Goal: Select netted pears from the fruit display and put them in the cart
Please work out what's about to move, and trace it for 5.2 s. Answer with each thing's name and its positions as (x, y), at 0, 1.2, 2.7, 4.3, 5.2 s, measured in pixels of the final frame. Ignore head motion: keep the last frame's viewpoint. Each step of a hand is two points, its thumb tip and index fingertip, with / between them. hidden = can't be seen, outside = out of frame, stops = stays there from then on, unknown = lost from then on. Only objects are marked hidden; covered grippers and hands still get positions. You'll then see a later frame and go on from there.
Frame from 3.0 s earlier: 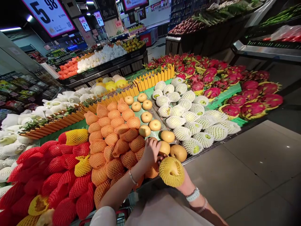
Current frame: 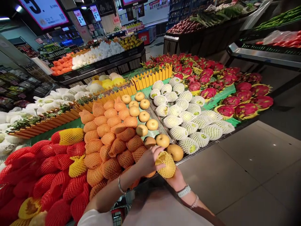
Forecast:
pear in yellow foam net: (166, 164) (162, 156) (166, 159) (164, 161) (164, 161)
left hand: (165, 164)/(165, 149) (164, 162)/(165, 151) (167, 165)/(172, 159) outside unknown
right hand: (167, 160)/(164, 157) (161, 153)/(160, 153) (184, 164)/(180, 162) (177, 179)/(176, 172) unknown

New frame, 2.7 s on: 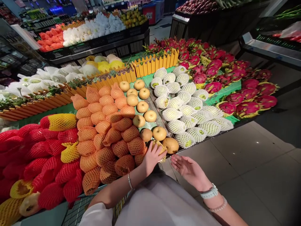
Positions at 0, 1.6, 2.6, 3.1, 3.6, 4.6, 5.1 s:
yellow foam net with sticker: hidden hidden hidden (89, 213) (132, 200) (171, 176) (179, 173)
left hand: (160, 156)/(166, 151) outside unknown
right hand: (178, 157)/(174, 155) (168, 169)/(168, 163) unknown

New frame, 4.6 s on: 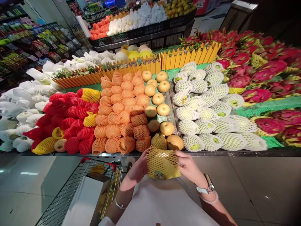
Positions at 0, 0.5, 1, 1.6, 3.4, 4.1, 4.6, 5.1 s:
large golden-brown pear: (175, 143) (175, 143) (175, 143) (175, 143) (160, 151) (167, 158) stops
yellow foam net with sticker: (163, 164) (172, 164) (199, 166) (205, 170) (182, 160) (176, 162) (172, 159) (171, 158)
left hand: (147, 156)/(153, 149) (154, 152)/(161, 148) (163, 131)/(165, 122) (169, 136)/(178, 129) (155, 155)/(163, 141) (166, 160)/(166, 144) (159, 149)/(169, 150) (160, 152)/(165, 150)

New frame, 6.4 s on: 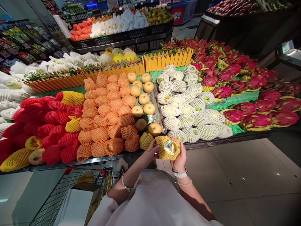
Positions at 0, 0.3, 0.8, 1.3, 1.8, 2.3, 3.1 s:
large golden-brown pear: (167, 148) (173, 144) (159, 146) (149, 146) (149, 145) (151, 146) (144, 143)
yellow foam net with sticker: (168, 148) (174, 144) (159, 146) (149, 146) (150, 145) (152, 146) (144, 143)
left hand: (162, 145)/(162, 139) (166, 160)/(160, 139) (160, 153)/(153, 137) (140, 139)/(146, 136) (140, 139)/(143, 136) (139, 138)/(146, 137) (132, 138)/(138, 135)
right hand: (181, 143)/(171, 139) (181, 139)/(172, 137) (169, 140)/(159, 138) (146, 159)/(159, 135) (153, 150)/(163, 135) (154, 155)/(168, 137) (144, 151)/(157, 133)

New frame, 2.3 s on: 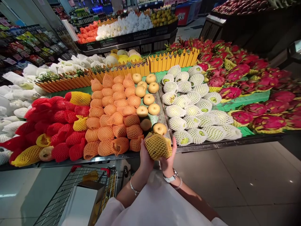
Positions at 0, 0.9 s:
large golden-brown pear: (157, 146) (149, 143)
yellow foam net with sticker: (158, 146) (150, 143)
left hand: (144, 137)/(152, 137) (138, 137)/(143, 134)
right hand: (160, 155)/(174, 138) (151, 151)/(162, 133)

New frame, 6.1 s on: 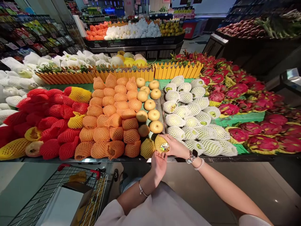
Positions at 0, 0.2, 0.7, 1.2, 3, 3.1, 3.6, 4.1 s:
yellow foam net with sticker: hidden hidden hidden hidden (76, 214) (74, 212) (87, 171) (127, 159)
left hand: (158, 150)/(160, 147) (161, 160)/(164, 158) (154, 153)/(156, 144) (151, 153)/(156, 147) (83, 194)/(84, 196) (81, 194)/(82, 197) (79, 169)/(84, 161) (115, 154)/(117, 156)
right hand: (165, 151)/(158, 135) (167, 150)/(158, 137) (165, 150)/(157, 137) (163, 155)/(156, 139) (115, 185)/(115, 187) (111, 185)/(112, 186) (91, 166)/(97, 158) (140, 156)/(139, 162)

